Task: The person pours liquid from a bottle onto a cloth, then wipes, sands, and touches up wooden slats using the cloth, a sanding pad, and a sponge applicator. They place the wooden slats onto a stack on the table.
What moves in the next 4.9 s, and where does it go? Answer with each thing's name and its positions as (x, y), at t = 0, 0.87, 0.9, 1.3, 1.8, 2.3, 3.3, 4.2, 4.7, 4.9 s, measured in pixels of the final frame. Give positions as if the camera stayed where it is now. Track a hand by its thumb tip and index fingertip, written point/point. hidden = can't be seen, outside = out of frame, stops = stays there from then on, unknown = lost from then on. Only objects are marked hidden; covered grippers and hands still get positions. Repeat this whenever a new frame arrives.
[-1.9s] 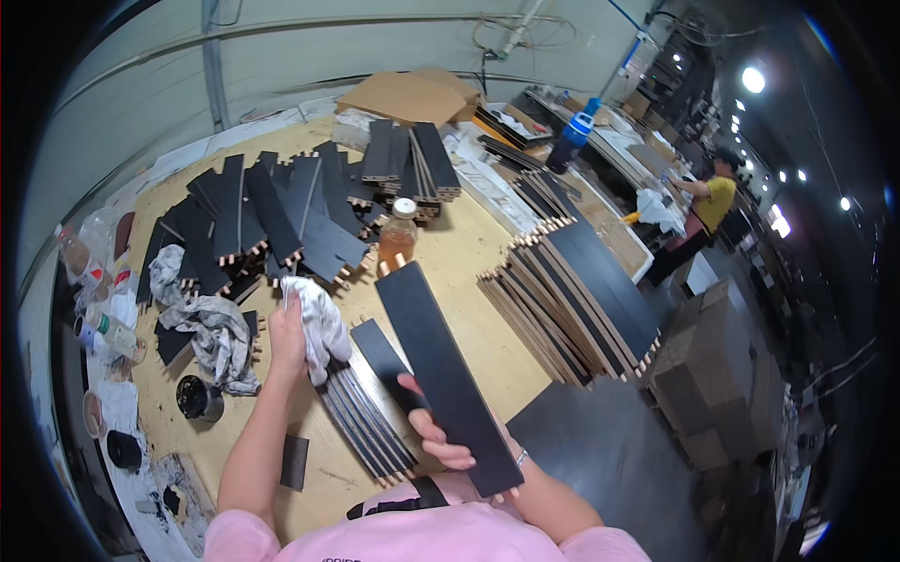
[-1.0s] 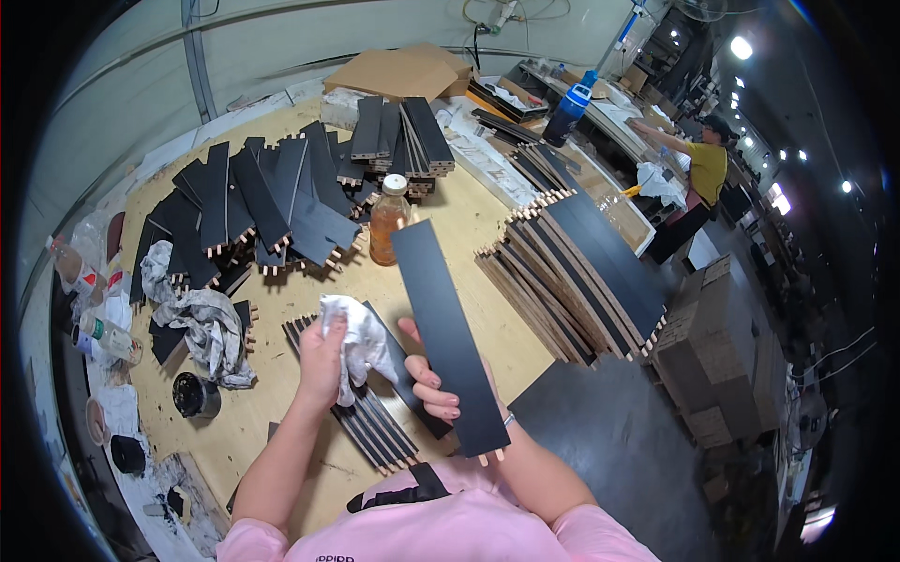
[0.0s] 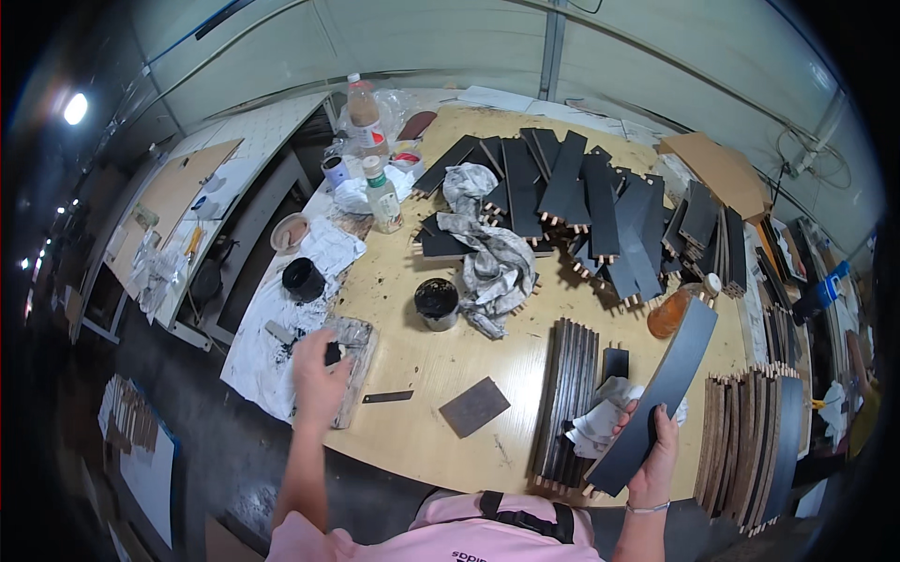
black wooden slat with dowels: (664, 396) (716, 445) (720, 446) (734, 448) (721, 421) (723, 414) (670, 412) (646, 441) (642, 443) (643, 450)
yellow sponge with a black face: (333, 354) (619, 477) (623, 478) (632, 479) (650, 491) (624, 431) (682, 493) (647, 280) (634, 269) (655, 307)
left hand: (345, 360)/(332, 334) (605, 486)/(599, 470) (607, 492)/(600, 475) (619, 497)/(616, 487) (629, 502)/(659, 504) (602, 442)/(631, 439) (665, 508)/(692, 495) (636, 296)/(646, 277) (623, 281)/(626, 261) (640, 307)/(646, 293)
right hand: (662, 406)/(650, 401) (723, 445)/(706, 436) (726, 449)/(710, 439) (742, 452)/(723, 440) (733, 428)/(715, 419) (733, 424)/(713, 409) (683, 422)/(661, 418) (663, 448)/(636, 451) (662, 454)/(631, 454) (667, 455)/(637, 454)

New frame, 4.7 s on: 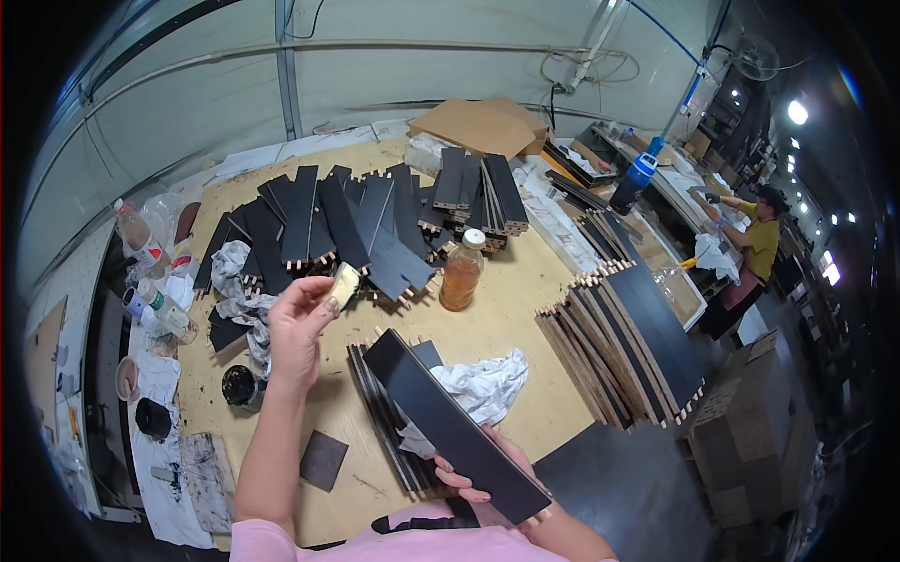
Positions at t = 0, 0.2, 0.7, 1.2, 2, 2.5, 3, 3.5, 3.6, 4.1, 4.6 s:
black wooden slat with dowels: (450, 429) (456, 433) (538, 367) (511, 350) (527, 349) (532, 348) (531, 351) (523, 365) (520, 372) (511, 384) (493, 400)
yellow sponge with a black face: (343, 287) (376, 308) (445, 396) (493, 455) (471, 442) (470, 434) (456, 428) (411, 417) (415, 421) (407, 419) (460, 414)
left hand: (333, 304)/(331, 284) (357, 320)/(362, 302) (425, 415)/(428, 386) (467, 481)/(495, 466) (454, 462)/(468, 452) (447, 460)/(457, 437) (439, 453)/(449, 438) (402, 439)/(399, 417) (407, 442)/(403, 420) (406, 442)/(398, 418) (445, 436)/(449, 418)
right hand: (482, 426)/(442, 444) (488, 424)/(450, 441) (538, 363)/(531, 357) (504, 346)/(501, 333) (517, 348)/(515, 332) (522, 346)/(521, 327) (524, 348)/(523, 334) (512, 383)/(507, 362) (508, 396)/(501, 377) (501, 413)/(495, 394) (496, 417)/(478, 403)

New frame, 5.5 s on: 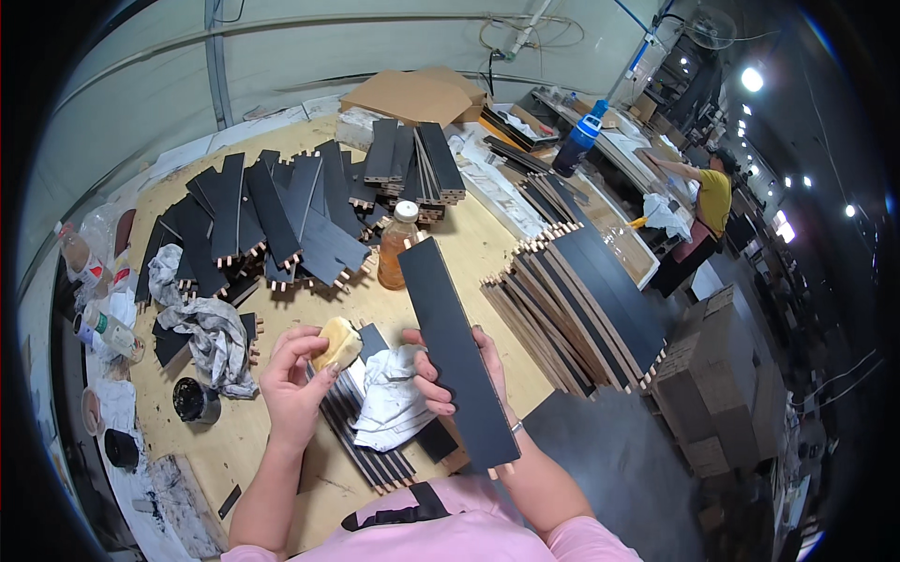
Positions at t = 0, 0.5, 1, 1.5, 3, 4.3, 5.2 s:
black wooden slat with dowels: (457, 354) (457, 354) (446, 354) (396, 382) (624, 280) (603, 306) (603, 306)
black wooden slat with dowels: (374, 343) (374, 343) (374, 343) (374, 343) (374, 343) (412, 406) (431, 388)
white cloth: (392, 398) (392, 398) (392, 398) (392, 398) (430, 388) (370, 361) (332, 328)
yellow sponge with a black face: (337, 344) (349, 378) (326, 409) (222, 460) (159, 502) stops
left hand: (334, 372)/(324, 346) (346, 400)/(336, 377) (326, 430)/(315, 408) (201, 458)/(218, 456) (341, 441)/(345, 435) (323, 360)/(325, 334) (310, 303)/(309, 277)
right hand: (473, 328)/(407, 335) (473, 327)/(407, 331) (458, 325)/(401, 330) (415, 366)/(379, 388) (614, 287)/(632, 254) (418, 435)/(425, 402) (470, 405)/(435, 400)

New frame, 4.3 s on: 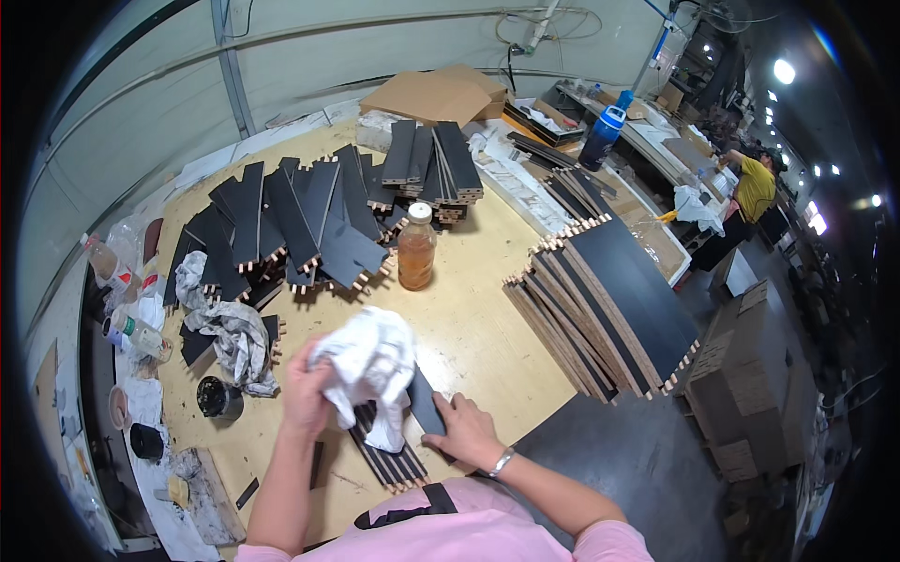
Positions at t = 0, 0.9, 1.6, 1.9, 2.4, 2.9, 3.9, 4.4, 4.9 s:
black wooden slat with dowels: (427, 407) (443, 390) (425, 357) (402, 396) (419, 389) (465, 322) (371, 373) (366, 372) (406, 369)
white cloth: (368, 365) (342, 327) (465, 399) (348, 323) (366, 300) (362, 376) (344, 378) stops
yellow sponge with a black face: (177, 490) (177, 490) (177, 490) (177, 490) (177, 490) (177, 490) (162, 497) (226, 447) (342, 425)
left hand: (332, 363)/(334, 337) (314, 308)/(312, 284) (438, 437)/(440, 402) (320, 304)/(312, 279) (342, 338)/(344, 308) (354, 395)/(350, 373) (179, 506)/(157, 495) (228, 459)/(236, 431) (355, 444)/(335, 393)
right hand: (431, 437)/(439, 403) (477, 408)/(443, 403) (457, 377)/(425, 379) (440, 415)/(406, 415) (442, 397)/(406, 395) (496, 356)/(444, 356) (368, 409)/(359, 403) (372, 410)/(357, 402) (421, 408)/(402, 394)

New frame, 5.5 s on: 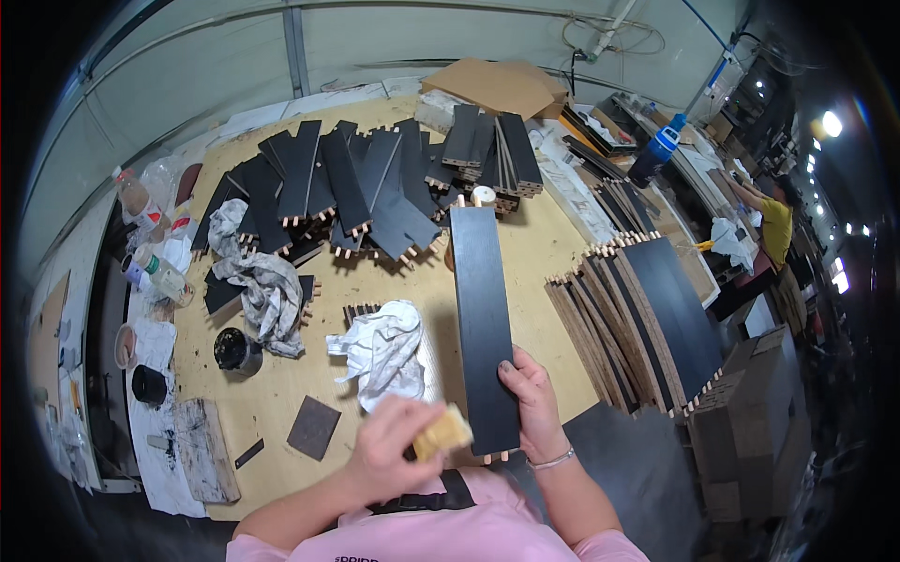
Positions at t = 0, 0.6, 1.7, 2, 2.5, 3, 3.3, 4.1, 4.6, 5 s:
black wooden slat with dowels: (485, 330) (477, 336) (488, 330) (467, 343) (451, 387) (437, 401) (489, 352) (496, 371) (505, 362) (504, 347)
yellow sponge with a black face: (442, 434) (449, 407) (449, 378) (471, 373) (396, 288) (338, 279) (350, 314) (427, 380) (384, 293) (298, 360)
left hand: (437, 449)/(440, 407) (442, 424)/(446, 379) (434, 400)/(430, 348) (465, 395)/(464, 346) (391, 307)/(388, 264) (328, 290)/(340, 269) (335, 318)/(349, 299) (431, 399)/(419, 355) (382, 310)/(375, 275) (280, 367)/(294, 351)
right hand: (497, 368)/(481, 349) (493, 371)/(479, 354) (486, 366)/(456, 358) (475, 374)/(453, 388) (463, 411)/(437, 426) (477, 408)/(445, 396) (510, 400)/(493, 376) (495, 384)/(513, 335) (495, 373)/(503, 339) (516, 352)/(516, 346)

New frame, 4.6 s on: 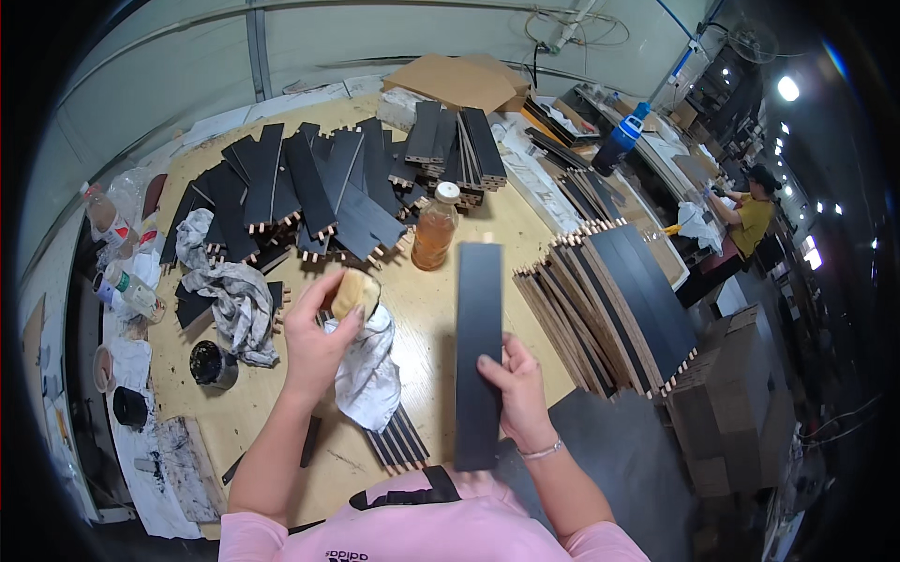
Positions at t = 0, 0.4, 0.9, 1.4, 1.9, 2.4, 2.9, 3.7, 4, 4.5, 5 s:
black wooden slat with dowels: (480, 355) (478, 341) (420, 359) (397, 370) (375, 406) (427, 369) (437, 373) (439, 379) (453, 397) (462, 408) (463, 407)
yellow sponge with a black face: (354, 295) (275, 369) (173, 458) stops
black-coated applicator blade: hidden hidden hidden hidden hidden hidden (210, 362) (247, 353) (346, 366) (363, 380) (349, 370)
left hand: (354, 312)/(344, 277) (256, 377)/(269, 359) (155, 457)/(167, 460) (312, 423)/(309, 398) (327, 386)/(342, 383) (211, 375)/(200, 372) (205, 363)/(201, 363) (231, 368)/(239, 367) (323, 379)/(332, 364) (342, 395)/(342, 371) (329, 389)/(326, 367)
right hand: (470, 368)/(476, 333) (490, 345)/(490, 339) (445, 358)/(439, 354) (426, 375)/(414, 369) (404, 418)/(408, 393) (434, 379)/(433, 374) (442, 378)/(442, 376) (448, 388)/(446, 382) (470, 418)/(465, 385) (479, 432)/(477, 399) (480, 431)/(481, 398)

